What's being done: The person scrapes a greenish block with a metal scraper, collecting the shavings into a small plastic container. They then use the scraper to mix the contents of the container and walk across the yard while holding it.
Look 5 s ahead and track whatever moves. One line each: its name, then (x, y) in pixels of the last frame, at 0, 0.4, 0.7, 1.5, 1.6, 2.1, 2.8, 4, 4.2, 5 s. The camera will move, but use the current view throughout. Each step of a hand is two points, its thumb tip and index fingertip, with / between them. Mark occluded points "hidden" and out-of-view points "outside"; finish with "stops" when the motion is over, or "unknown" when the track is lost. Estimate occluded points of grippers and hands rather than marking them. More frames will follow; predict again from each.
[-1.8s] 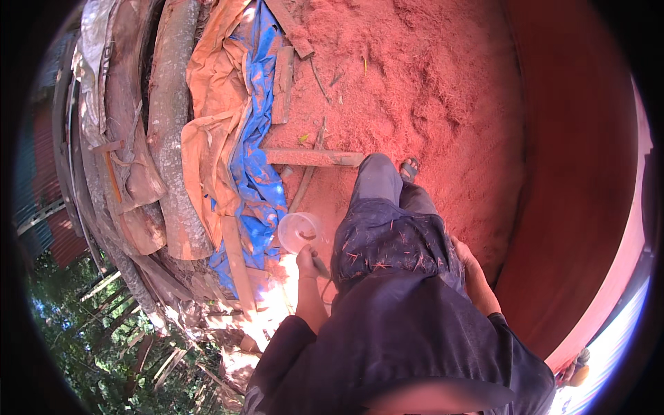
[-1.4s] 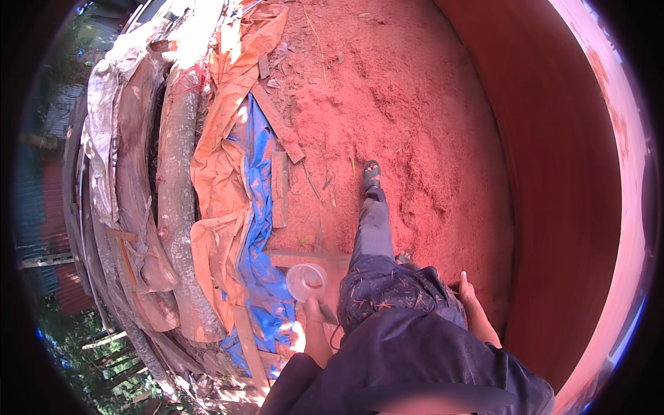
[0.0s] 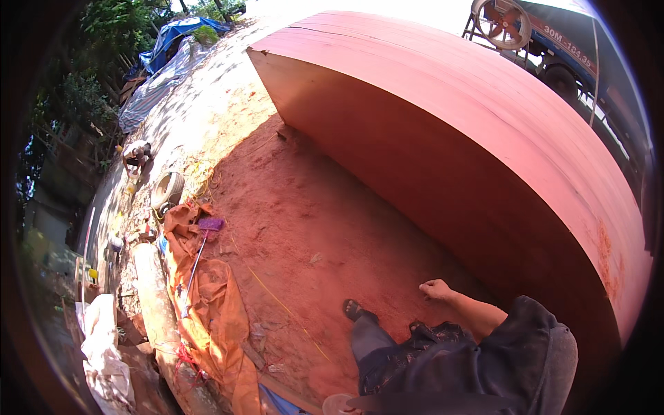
small clear plastic container: (339, 405) (261, 337) (230, 300) (205, 224) (199, 211) (182, 170) (178, 156) (173, 136) (177, 121) (168, 104)
metal scraper: hidden (292, 359) (255, 316) (233, 222) (222, 208) (204, 163) (197, 149) (189, 117) (189, 114) (173, 101)
left hand: (325, 357)/(328, 357) (267, 338)/(270, 339) (244, 307)/(246, 310) (216, 222)/(220, 219) (209, 209)/(212, 206) (188, 169)/(191, 168) (185, 154)/(187, 152) (179, 133)/(181, 131) (179, 121)/(182, 118) (166, 106)/(166, 108)
right hand: (421, 288)/(422, 291) (394, 265)/(397, 273) (376, 242)/(380, 249) (285, 157)/(291, 163) (262, 155)/(268, 160) (194, 120)/(196, 126) (180, 48)/(173, 49) (168, 78)/(166, 81) (195, 91)/(197, 93) (173, 92)/(175, 96)

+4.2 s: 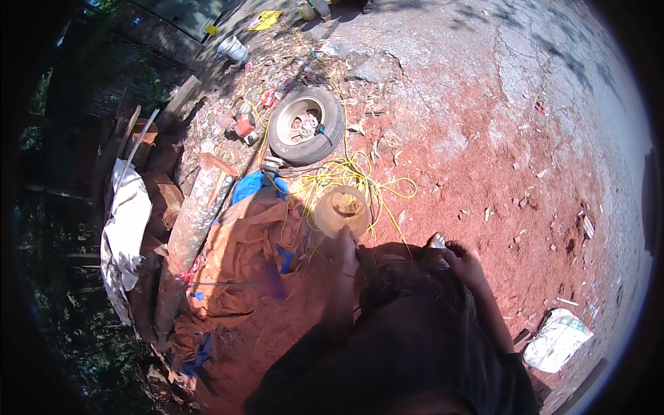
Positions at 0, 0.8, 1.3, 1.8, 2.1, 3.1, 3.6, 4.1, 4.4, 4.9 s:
small clear plastic container: (342, 213) (406, 80) (385, 21) outside outside outside outside outside outside outside
metal scraper: (364, 261) (406, 126) (396, 53) (382, 7) outside outside outside outside outside outside
left hand: (345, 225)/(351, 234) (389, 87)/(389, 85) (375, 33)/(374, 35) outside/(367, 1) outside outside outside outside outside outside
right hand: (444, 256)/(445, 250) (447, 81)/(445, 82) (403, 3)/(399, 8) outside outside outside outside outside outside outside

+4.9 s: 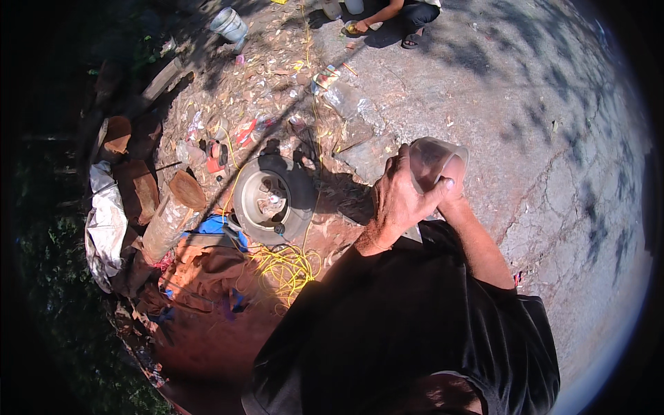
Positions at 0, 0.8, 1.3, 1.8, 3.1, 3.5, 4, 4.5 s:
small clear plastic container: (436, 168) (438, 170) (438, 166) (444, 180) (405, 212) (383, 218) (362, 300) (323, 372)
metal scraper: (412, 233) (413, 237) (418, 237) (389, 241) hidden hidden hidden (352, 400)
left hand: (450, 185)/(410, 143) (451, 189)/(413, 150) (450, 184)/(421, 142) (432, 179)/(420, 159) (392, 223)/(385, 183) (384, 242)/(347, 202) (371, 313)/(330, 307) (323, 386)/(306, 373)
right hand: (415, 163)/(421, 149) (419, 160)/(423, 154) (424, 163)/(428, 159) (431, 166)/(429, 156) (385, 204)/(385, 201) (368, 219)/(363, 218) (360, 308)/(349, 304) (330, 372)/(323, 373)

